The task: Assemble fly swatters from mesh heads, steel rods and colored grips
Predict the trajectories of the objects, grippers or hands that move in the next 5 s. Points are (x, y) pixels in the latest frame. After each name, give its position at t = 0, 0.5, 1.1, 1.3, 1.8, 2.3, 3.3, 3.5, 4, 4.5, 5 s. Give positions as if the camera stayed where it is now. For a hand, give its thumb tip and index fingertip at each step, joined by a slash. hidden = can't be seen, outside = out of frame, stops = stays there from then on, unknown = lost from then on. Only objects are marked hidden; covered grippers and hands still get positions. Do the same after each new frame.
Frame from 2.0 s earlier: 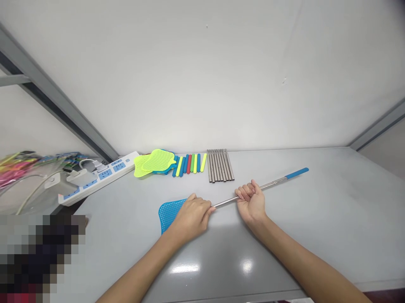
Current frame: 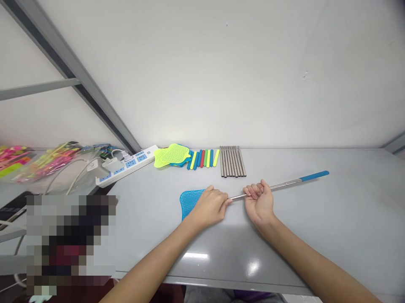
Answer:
right hand: (260, 180)/(263, 192) (258, 174)/(263, 185) (261, 169)/(264, 175) (261, 167)/(264, 174) (266, 166)/(271, 175) (271, 166)/(277, 178) (268, 171)/(271, 186) (266, 173)/(268, 188) (263, 175)/(266, 190) unknown

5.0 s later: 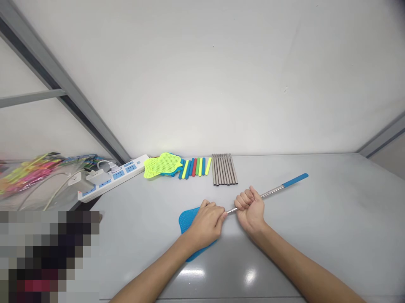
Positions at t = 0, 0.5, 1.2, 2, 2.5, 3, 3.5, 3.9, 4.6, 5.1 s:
blue fly swatter with telescopic steel rod: (234, 210) (233, 211) (232, 212) (247, 198) (250, 196) (245, 201) (244, 202) (243, 202) (240, 190) (236, 185)
left hand: (225, 213)/(222, 225) (226, 213)/(221, 225) (226, 214)/(223, 226) (221, 202)/(220, 190) (217, 198)/(224, 198) (217, 201)/(218, 201) (217, 201)/(218, 199) (217, 200)/(218, 200) (208, 191)/(210, 187) (196, 181)/(198, 181)
right hand: (251, 187)/(253, 202) (250, 188)/(252, 203) (248, 190)/(250, 206) (261, 178)/(264, 192) (265, 177)/(268, 189) (261, 181)/(263, 194) (257, 185)/(261, 197) (256, 184)/(260, 195) (260, 178)/(264, 181) (278, 176)/(280, 177)

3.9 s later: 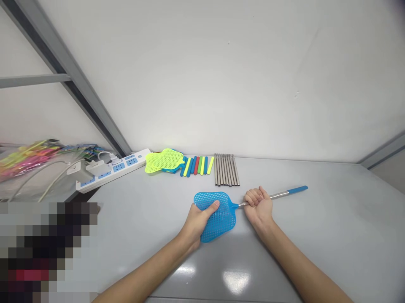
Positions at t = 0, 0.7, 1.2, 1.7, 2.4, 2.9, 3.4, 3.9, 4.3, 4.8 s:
blue fly swatter with telescopic steel rod: (245, 204) (242, 192) (238, 187) (234, 185) (215, 188) (218, 190) (222, 192) (224, 194) (227, 197) (226, 200)
left hand: (219, 201)/(219, 200) (211, 190)/(212, 187) (199, 179)/(200, 180) (194, 173)/(202, 175) (193, 181)/(203, 188) (200, 184)/(210, 186) (204, 187)/(215, 190) (202, 188)/(214, 192) (204, 189)/(215, 193) (209, 192)/(220, 196)
right hand: (258, 187)/(262, 199) (262, 181)/(267, 185) (280, 180)/(283, 181) (278, 182)/(282, 183) (259, 183)/(265, 193) (263, 185)/(268, 197) (269, 183)/(271, 198) (273, 183)/(272, 200) (273, 185)/(271, 203) (268, 187)/(268, 205)

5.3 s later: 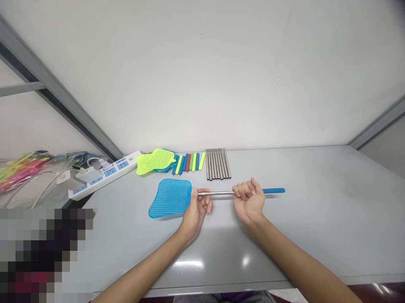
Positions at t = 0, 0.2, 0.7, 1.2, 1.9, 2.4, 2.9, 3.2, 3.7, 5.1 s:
blue fly swatter with telescopic steel rod: (214, 194) (212, 193) (203, 189) (193, 184) (201, 184) (201, 183) (199, 183) (196, 183) (201, 214) (214, 249)
left hand: (197, 188)/(210, 191) (198, 188)/(211, 189) (185, 184)/(202, 187) (168, 180)/(185, 181) (182, 180)/(199, 184) (179, 180)/(192, 184) (177, 180)/(194, 186) (174, 180)/(191, 186) (198, 219)/(209, 203) (228, 298)/(212, 276)
right hand: (252, 179)/(253, 195) (250, 177)/(253, 191) (243, 178)/(247, 186) (254, 173)/(257, 177) (263, 174)/(259, 176) (263, 164)/(252, 166) (261, 164)/(246, 168) (260, 164)/(246, 170) (246, 170)/(246, 170) (236, 178)/(242, 190)

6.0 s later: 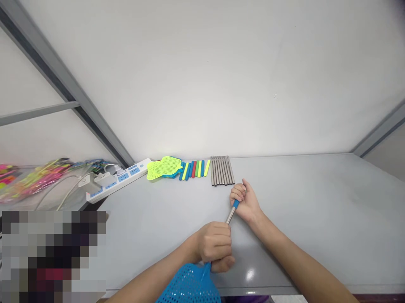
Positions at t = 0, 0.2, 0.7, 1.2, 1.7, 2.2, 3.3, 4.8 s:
blue fly swatter with telescopic steel rod: (218, 242) (213, 233) (199, 204) (204, 201) (200, 200) (198, 202) (203, 213) (213, 212)
left hand: (233, 259)/(222, 262) (229, 230)/(239, 230) (203, 190)/(217, 190) (199, 191)/(209, 181) (195, 191)/(204, 177) (196, 192)/(213, 201) (215, 199)/(211, 214) (223, 206)/(229, 207)
right hand: (242, 180)/(246, 192) (248, 180)/(250, 187) (250, 174)/(243, 175) (249, 178)/(247, 176) (246, 179)/(244, 175) (248, 183)/(256, 192) (253, 186)/(259, 196) (254, 180)/(261, 189)

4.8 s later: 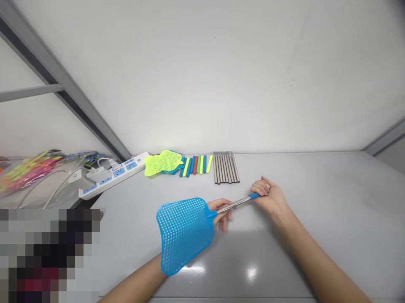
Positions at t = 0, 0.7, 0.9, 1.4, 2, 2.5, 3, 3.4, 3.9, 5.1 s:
blue fly swatter with telescopic steel rod: (217, 213) (235, 200) (240, 194) (240, 199) (238, 201) stops
left hand: (228, 207)/(235, 208) (203, 183)/(228, 186) (195, 177)/(222, 180) (215, 195)/(224, 195) (217, 197)/(219, 196) stops
right hand: (261, 179)/(269, 189) (275, 174)/(284, 182) (281, 174)/(290, 182) (283, 173)/(292, 181) (282, 169)/(290, 180) (279, 170)/(284, 183) (277, 172)/(283, 184) (275, 173)/(281, 185) (274, 174)/(280, 186) (274, 175)/(279, 188)

